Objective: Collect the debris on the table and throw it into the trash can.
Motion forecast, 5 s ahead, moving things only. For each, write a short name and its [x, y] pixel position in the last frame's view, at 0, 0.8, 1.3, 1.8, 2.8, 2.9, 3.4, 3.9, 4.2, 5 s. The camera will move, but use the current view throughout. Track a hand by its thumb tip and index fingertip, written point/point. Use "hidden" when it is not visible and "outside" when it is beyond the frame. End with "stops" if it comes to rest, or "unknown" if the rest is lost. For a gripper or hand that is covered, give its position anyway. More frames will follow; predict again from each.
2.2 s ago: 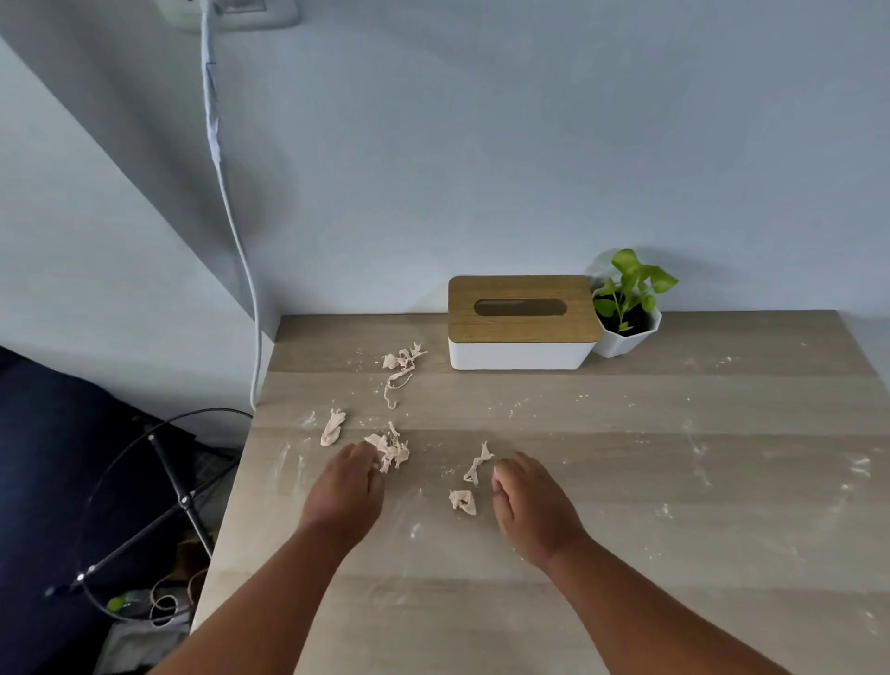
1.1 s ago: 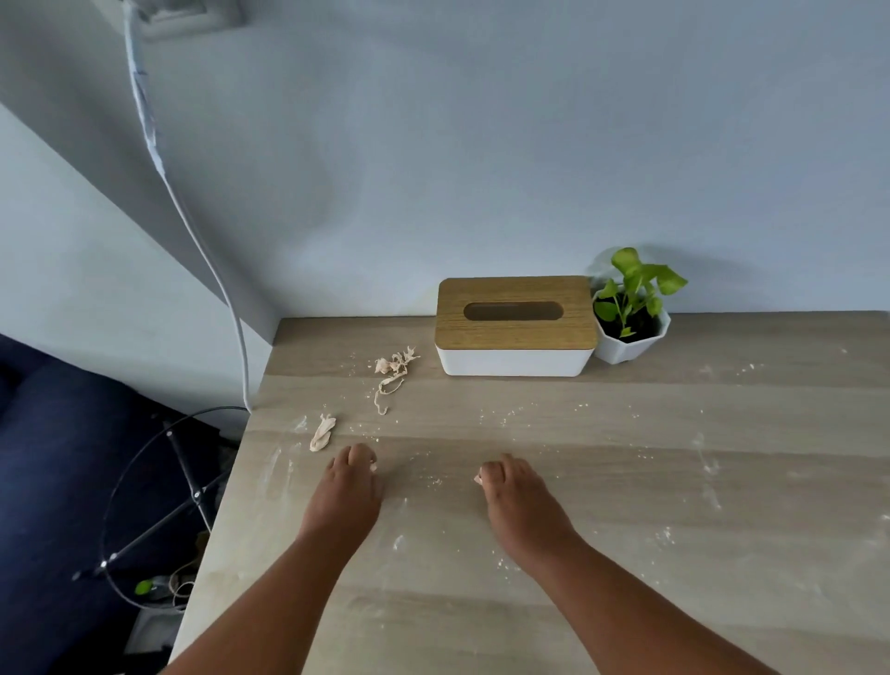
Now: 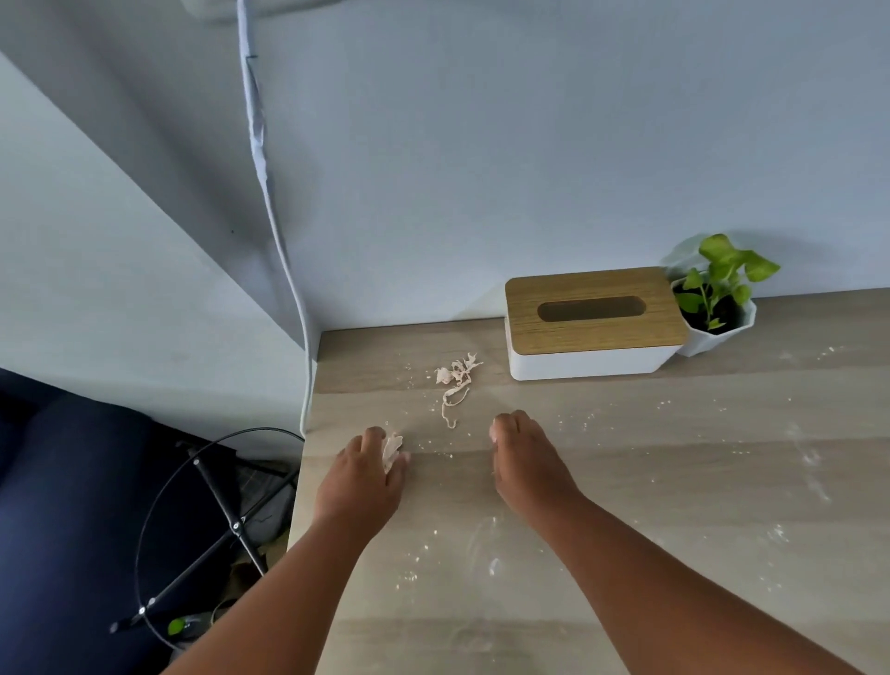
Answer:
clump of beige shredded scraps: hidden [393, 438] [380, 458] [409, 443] [464, 416] [469, 418] [507, 465] [748, 670] outside outside
stringy beige scraps: [456, 380] [456, 380] [440, 402] [467, 421] [613, 541] [618, 546] [662, 565] outside outside outside
left hand: [402, 453]/[384, 441] [383, 462]/[384, 447] [373, 464]/[376, 464] [371, 442]/[353, 469] [466, 411]/[463, 413] [469, 415]/[464, 416] [501, 472]/[498, 475] [725, 636]/[750, 664] outside outside
right hand: [509, 450]/[497, 438] [412, 415]/[457, 361] [445, 411]/[462, 410] [463, 406]/[480, 423] [618, 501]/[629, 525] [626, 510]/[641, 537] [681, 555]/[671, 575] outside outside outside

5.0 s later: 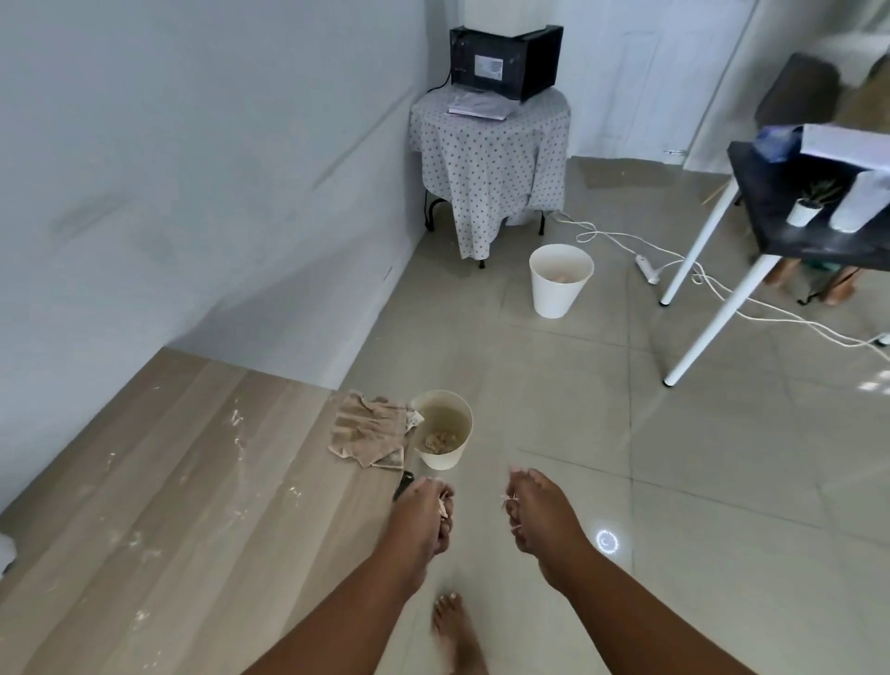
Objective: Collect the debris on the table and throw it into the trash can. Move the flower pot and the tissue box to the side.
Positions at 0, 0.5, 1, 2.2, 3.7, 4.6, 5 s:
clump of beige shredded scraps: [444, 508] [451, 392] [441, 354] [445, 415] hidden hidden hidden
stringy beige scraps: [510, 507] [504, 392] [482, 346] [460, 403] hidden hidden hidden
left hand: [443, 498]/[450, 495] [450, 384]/[456, 382] [436, 352]/[444, 348] [441, 412]/[439, 410] [401, 352]/[402, 353] [143, 610]/[149, 604] outside
right hand: [511, 471]/[510, 496] [506, 376]/[503, 385] [484, 344]/[478, 342] [461, 400]/[457, 401] [435, 335]/[429, 336] [244, 469]/[239, 470] [126, 578]/[126, 547]

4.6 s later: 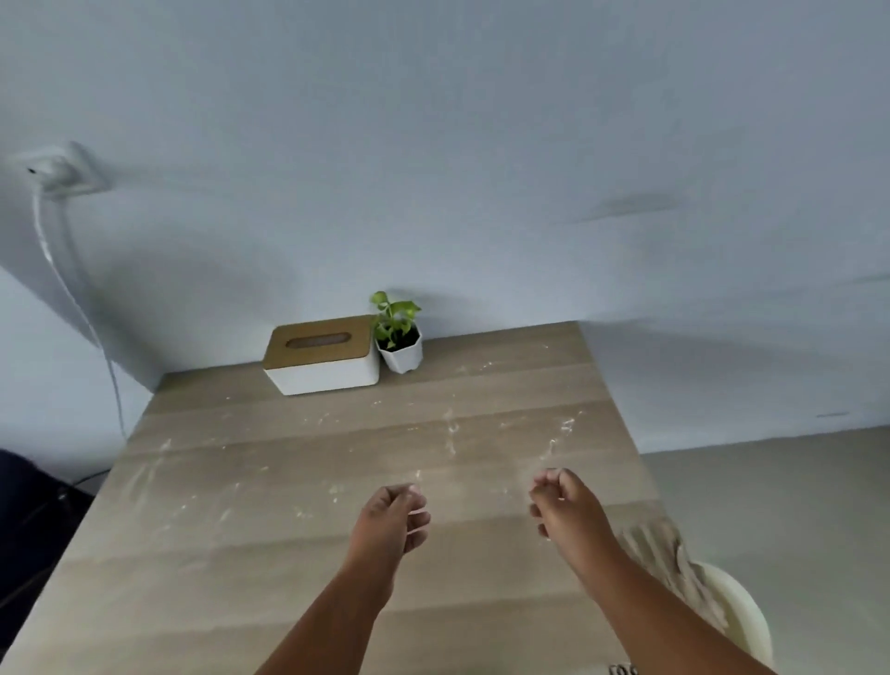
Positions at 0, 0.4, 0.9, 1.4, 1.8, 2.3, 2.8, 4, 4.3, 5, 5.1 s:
green plant in white pot: [399, 344] [399, 344] [399, 344] [399, 344] [397, 340] [403, 338] [476, 325] [551, 317] stops
left hand: [415, 495]/[420, 495] [322, 477]/[325, 473] [335, 394]/[331, 380] [347, 350]/[343, 327] [353, 344]/[348, 329] stops
right hand: [535, 491]/[531, 487] [427, 468]/[442, 448] [387, 406]/[418, 380] [374, 363]/[402, 330] [371, 350]/[412, 325] [381, 350]/[415, 329] [450, 338]/[484, 315] [520, 323]/[563, 315] [521, 325]/[565, 318] [510, 346]/[563, 350] [487, 354]/[536, 353]

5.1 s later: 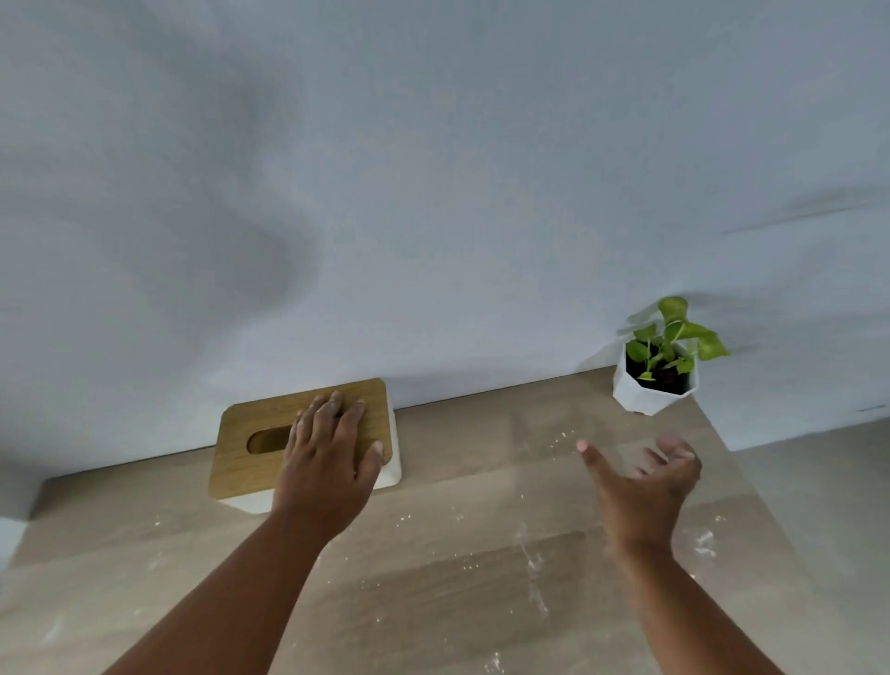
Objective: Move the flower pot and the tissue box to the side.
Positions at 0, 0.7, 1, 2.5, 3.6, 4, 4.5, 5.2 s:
white tissue box with wooden lid: [305, 444] [305, 444] [302, 445] [545, 399] [553, 394] [557, 395] [556, 402] [556, 402]
left hand: [374, 445]/[356, 406] [240, 493]/[199, 441] [242, 501]/[213, 454] [510, 442]/[484, 399] [524, 434]/[493, 396] [530, 450]/[481, 410] [536, 584]/[483, 529] outside
right hand: [582, 443]/[656, 436] [333, 485]/[393, 417] [330, 483]/[375, 420] [595, 431]/[624, 377] [608, 421]/[638, 372] [623, 438]/[658, 388] [707, 558]/[721, 502] outside

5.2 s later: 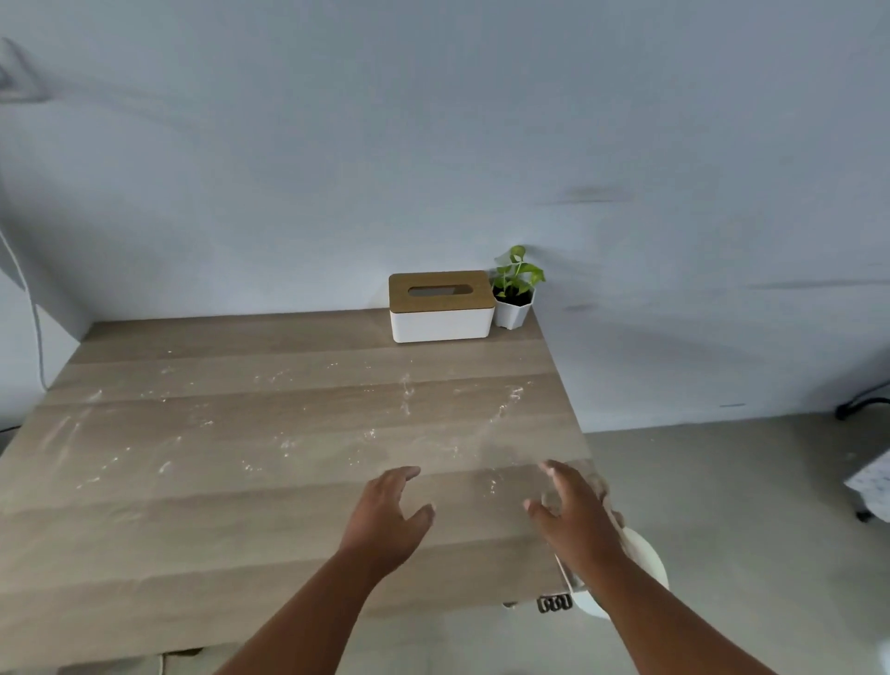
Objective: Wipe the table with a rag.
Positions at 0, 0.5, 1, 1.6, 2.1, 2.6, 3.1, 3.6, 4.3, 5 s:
brown rag: [591, 518] [575, 515] [576, 515] [550, 439] [531, 423] [528, 382] [543, 403] [551, 470] [551, 477] [559, 474]
left hand: [430, 506]/[415, 467] [479, 540]/[452, 497] [487, 518]/[453, 482] [485, 521]/[451, 484] [484, 522]/[451, 486] [486, 521]/[452, 485] [486, 520]/[454, 484] [471, 515]/[453, 484] [458, 511]/[449, 482] [457, 514]/[448, 482]
right hand: [529, 501]/[542, 463] [561, 528]/[563, 496] [558, 523]/[556, 494] [529, 443]/[536, 417] [518, 439]/[508, 412] [509, 385]/[515, 364] [532, 412]/[529, 390] [539, 491]/[531, 456] stops

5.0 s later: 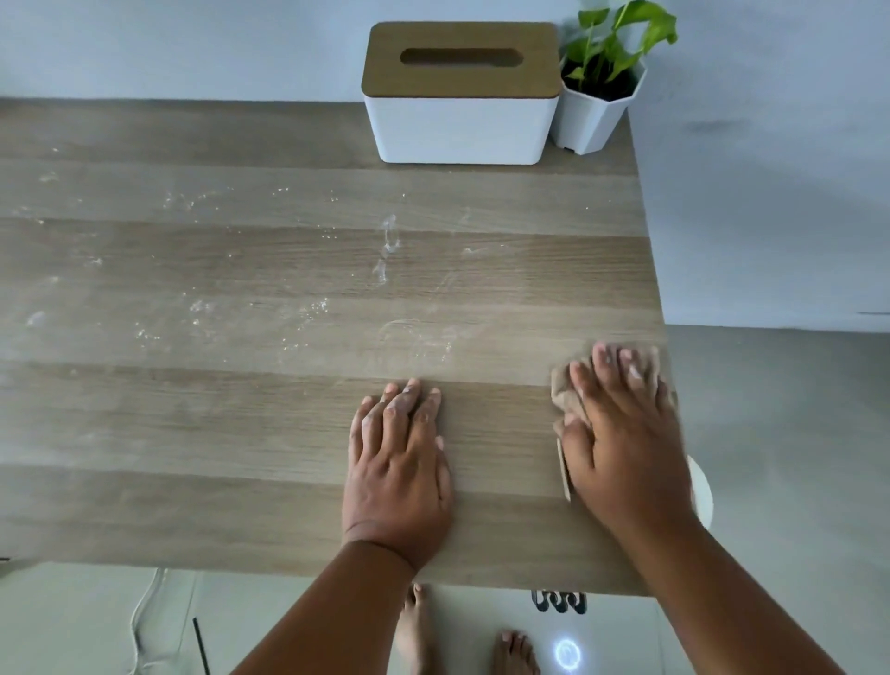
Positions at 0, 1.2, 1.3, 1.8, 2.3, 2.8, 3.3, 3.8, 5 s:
brown rag: [609, 406] [527, 450] [581, 468] [488, 270] [567, 245] [556, 283] [433, 215] [545, 267] [545, 458]
right hand: [575, 421]/[579, 374] [490, 482]/[491, 427] [549, 503]/[547, 441] [454, 286]/[457, 252] [532, 246]/[549, 215] [528, 294]/[539, 257] [392, 215]/[414, 189] [516, 282]/[523, 248] [579, 450]/[573, 410]

